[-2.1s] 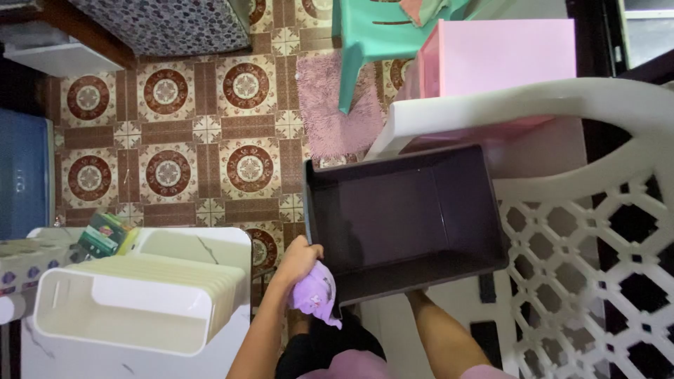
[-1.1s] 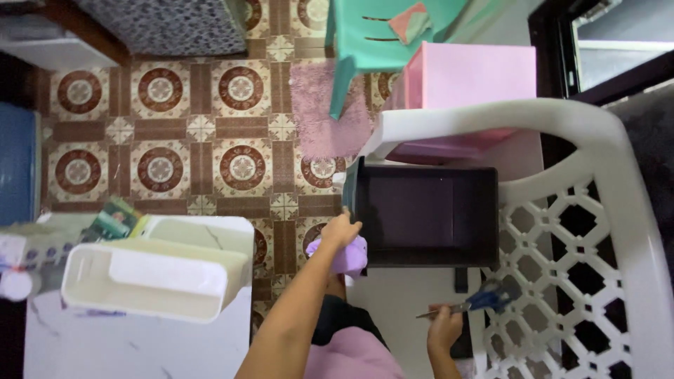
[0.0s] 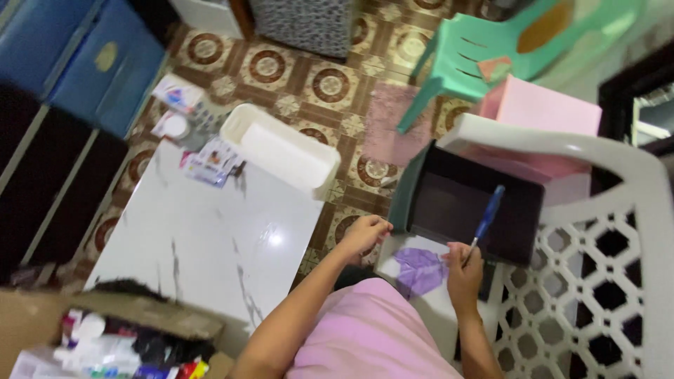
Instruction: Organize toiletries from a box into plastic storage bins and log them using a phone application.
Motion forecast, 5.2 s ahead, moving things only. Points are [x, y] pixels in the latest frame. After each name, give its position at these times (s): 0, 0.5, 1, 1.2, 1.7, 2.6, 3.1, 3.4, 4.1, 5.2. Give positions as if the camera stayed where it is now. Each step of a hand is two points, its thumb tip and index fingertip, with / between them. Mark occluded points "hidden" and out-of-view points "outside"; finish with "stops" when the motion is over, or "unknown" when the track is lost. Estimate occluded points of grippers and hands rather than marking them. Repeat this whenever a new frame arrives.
purple cloth: [420, 270] hidden hidden hidden hidden [423, 247] [341, 260] [241, 261] [257, 232] [252, 276]
blue-handled scissors: [484, 223] [267, 196] [198, 231] [192, 244] [197, 275] [173, 272] [178, 291] [179, 292] [172, 308] [163, 320]
right hand: [451, 246]/[453, 247] [293, 224]/[302, 229] [235, 248]/[247, 254] [221, 258]/[226, 258] [220, 279]/[226, 288] [406, 263]/[409, 257] [360, 251]/[356, 252] [261, 252]/[258, 243] [240, 271]/[230, 239] [274, 292]/[252, 308]

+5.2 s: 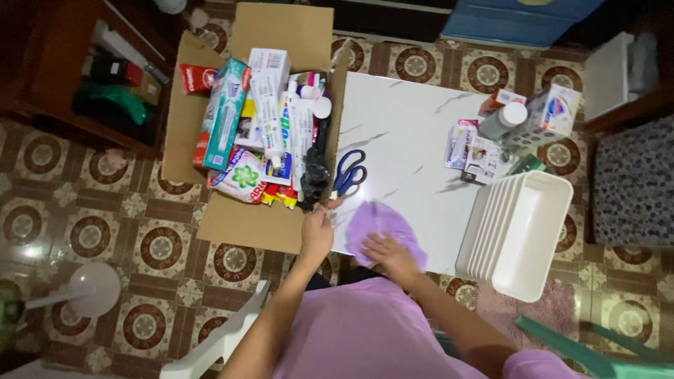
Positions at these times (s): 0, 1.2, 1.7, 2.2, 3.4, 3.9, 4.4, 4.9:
purple cloth: [383, 234] [418, 180] [425, 79] [354, 52] [402, 176] [435, 76] [406, 63] [372, 208]
blue-handled scissors: [343, 183] [353, 183] [345, 182] [347, 178] [350, 175] [344, 185] [358, 168] [361, 160]
left hand: [324, 215]/[340, 203] [333, 217]/[347, 204] [328, 216]/[337, 206] [326, 219]/[330, 219] [339, 210]/[349, 194] [336, 218]/[345, 204] [345, 204]/[355, 188] [352, 200]/[359, 184]
right hand: [376, 261]/[358, 246] [396, 198]/[409, 174] [420, 102]/[437, 89] [342, 104]/[341, 85] [377, 208]/[366, 199] [410, 107]/[422, 90] [387, 110]/[396, 90] [331, 230]/[338, 208]

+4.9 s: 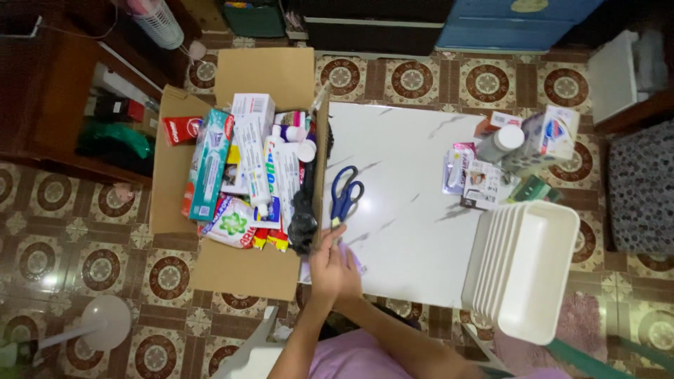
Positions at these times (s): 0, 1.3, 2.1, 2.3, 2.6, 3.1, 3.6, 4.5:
purple cloth: [348, 265] [391, 341] outside outside outside hidden hidden hidden
blue-handled scissors: [342, 202] [366, 230] [389, 237] [386, 228] [377, 221] [350, 207] [346, 219] [338, 221]
left hand: [334, 246]/[342, 228] [343, 263]/[358, 253] [359, 263]/[364, 237] [365, 264]/[367, 234] [360, 257]/[367, 232] [360, 235]/[357, 216] [374, 235]/[377, 222] [516, 270]/[515, 233]
right hand: [318, 273]/[326, 247] [396, 317]/[396, 290] [424, 372]/[423, 369] [392, 308]/[387, 311] [351, 276]/[347, 276] [350, 255]/[347, 256] [357, 274]/[358, 271] [560, 283]/[572, 279]

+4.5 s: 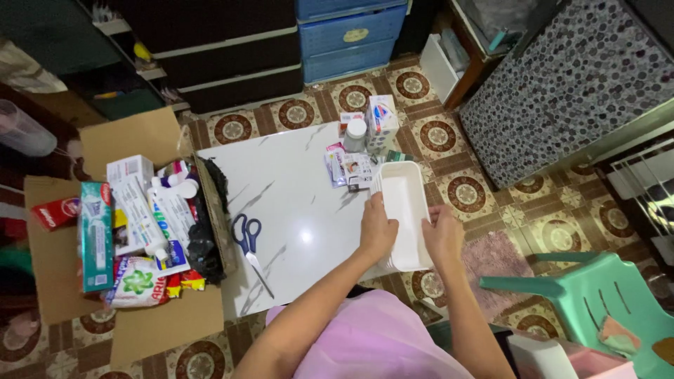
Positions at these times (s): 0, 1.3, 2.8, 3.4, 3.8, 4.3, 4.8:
white plastic storage bin: [405, 216] [291, 217] [285, 202] [290, 201] [295, 201] [292, 207] [279, 210]
white Safeguard soap box: [382, 113] [385, 118] [302, 230] [304, 241] stops
white Safeguard soap box: hidden hidden [380, 109] [380, 116] [385, 121] [353, 136] [292, 208]
left hand: [390, 220]/[380, 193] [290, 226]/[278, 216] [299, 226]/[282, 209] [298, 236]/[291, 211] [299, 236]/[288, 207] [299, 234]/[283, 205] [298, 234]/[270, 206]
right hand: [425, 219]/[431, 213] [375, 132]/[408, 116] [303, 225]/[311, 221] [372, 134]/[393, 113] [375, 138]/[397, 117] [364, 137]/[372, 122] [287, 206]/[301, 201]

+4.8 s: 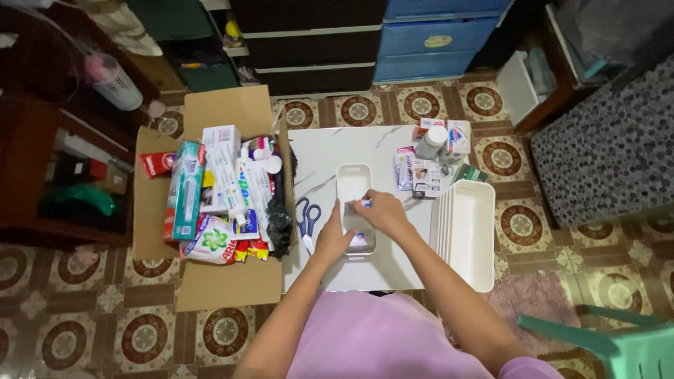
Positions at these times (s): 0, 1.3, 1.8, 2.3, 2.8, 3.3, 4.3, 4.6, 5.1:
white Safeguard soap box: [359, 206] [362, 228] stops
white Safeguard soap box: [458, 136] [460, 143] [471, 134] [373, 183] [359, 210] [361, 215] stops
white Safeguard soap box: hidden hidden [457, 136] [457, 136] [457, 136] [457, 136] [470, 131] [470, 114] [357, 193]
left hand: [356, 232]/[334, 199] [358, 235]/[356, 222] [357, 232]/[356, 219] [360, 231]/[336, 185] [358, 237]/[353, 202] [358, 240]/[356, 208] [361, 237]/[359, 206] [359, 237]/[357, 206] [361, 238]/[347, 204]
right hand: [353, 204]/[366, 201] [443, 166]/[463, 133] [461, 146]/[481, 131] [385, 180]/[390, 178] [350, 221]/[358, 204] [436, 161]/[441, 155] [453, 142]/[476, 144] [463, 133]/[475, 119] [355, 190]/[365, 187]

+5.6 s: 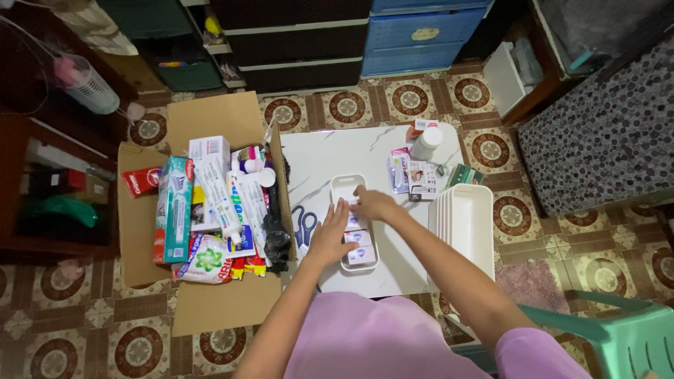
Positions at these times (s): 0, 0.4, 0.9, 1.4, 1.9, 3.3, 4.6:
orange and white soap box: [421, 127] [421, 127] [422, 138] [378, 132] [349, 188] stops
green and yellow soap box: [465, 176] [465, 176] [465, 176] [465, 176] [465, 176] [468, 165] [343, 177]
right hand: [351, 204]/[359, 193] [426, 142]/[431, 130] [418, 142]/[428, 129] [376, 144]/[384, 131] [351, 197]/[346, 186] [470, 169]/[478, 154] [356, 181]/[348, 171]

